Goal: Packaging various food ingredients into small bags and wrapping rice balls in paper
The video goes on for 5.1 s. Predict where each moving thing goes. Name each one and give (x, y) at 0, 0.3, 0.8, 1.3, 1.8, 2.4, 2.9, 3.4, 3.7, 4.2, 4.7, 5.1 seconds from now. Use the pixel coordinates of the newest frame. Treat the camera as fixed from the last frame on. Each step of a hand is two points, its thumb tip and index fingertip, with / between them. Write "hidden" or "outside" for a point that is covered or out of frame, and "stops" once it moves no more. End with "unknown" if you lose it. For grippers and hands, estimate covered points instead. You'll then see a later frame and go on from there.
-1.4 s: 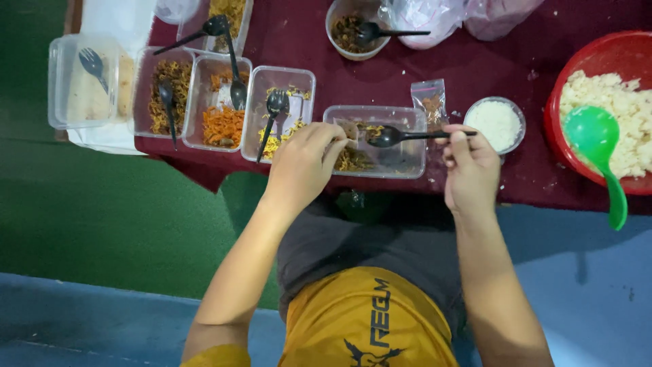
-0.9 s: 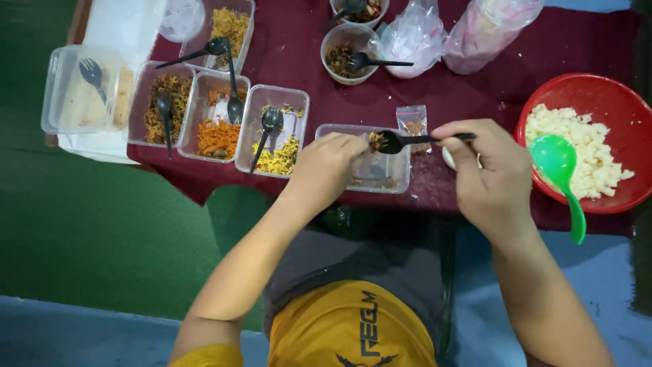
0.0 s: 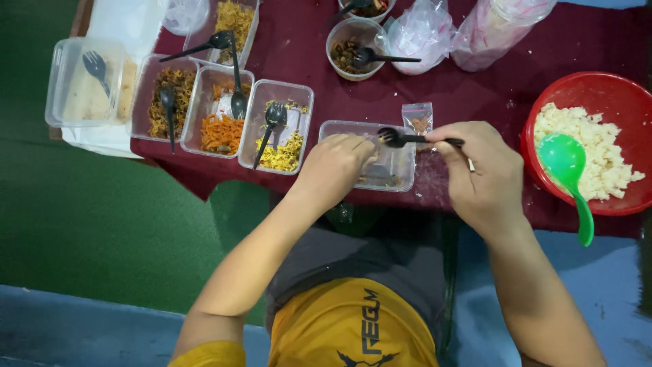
black plastic spork: (418, 139) (418, 146) (406, 175) (399, 176) (399, 176) (399, 176) (392, 175) (364, 57) outside (301, 29) stops
clear rectangular tub of brown shreds: (367, 156) (367, 156) (367, 156) (367, 156) (367, 156) (367, 156) (368, 154) (328, 62) (277, 12) (286, 38) stops
small zip bag of brown shreds: (370, 155) (369, 155) (357, 149) (374, 145) (379, 186) (377, 214) (417, 197) (424, 197) (403, 201) (405, 198) (371, 185) (349, 155)
left hand: (373, 157)/(366, 157) (363, 154)/(366, 153) (353, 147)/(350, 145) (372, 145)/(372, 147) (382, 190)/(382, 175) (373, 206)/(376, 205) (349, 128)/(348, 125) (271, 68)/(284, 70) (231, 18)/(239, 26) (260, 44)/(251, 43) (386, 199)/(386, 178) (358, 168)/(359, 158)
right hand: (444, 137)/(434, 136) (443, 144)/(436, 144) (433, 175)/(436, 169) (419, 178)/(433, 157) (385, 193)/(388, 189) (380, 206)/(382, 205) (436, 189)/(440, 181) (445, 189)/(448, 184) (418, 197)/(420, 191) (422, 193)/(423, 188) (388, 176)/(389, 168) (396, 147)/(411, 123)

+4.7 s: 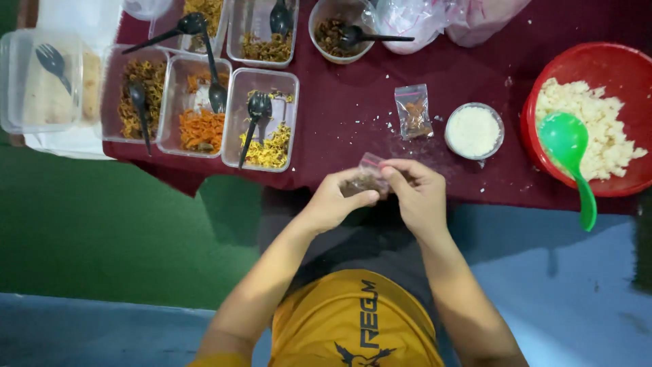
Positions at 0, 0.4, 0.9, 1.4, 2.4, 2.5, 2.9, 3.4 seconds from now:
small zip bag of brown shreds: (367, 178) (343, 147) (344, 141) (349, 158) (345, 147) (342, 150) (355, 145) (344, 147)
small zip bag of reddish flakes: (413, 111) (413, 111) (405, 129) (377, 155) (365, 149) (361, 152) (380, 138) (375, 140)
small round cup of rice: (474, 131) (474, 131) (474, 131) (474, 131) (475, 127) (472, 126) (481, 136) (451, 154)
left hand: (384, 194)/(383, 170) (352, 161)/(353, 149) (342, 145)/(353, 141) (376, 163)/(373, 162) (373, 164)/(371, 153) (369, 167)/(370, 157) (366, 143)/(382, 137) (359, 154)/(374, 146)
right hand: (385, 168)/(386, 160) (392, 135)/(408, 110) (412, 146)/(414, 138) (393, 170)/(394, 157) (445, 144)/(522, 118) (442, 141)/(515, 112) (447, 152)/(536, 122) (417, 180)/(501, 141)

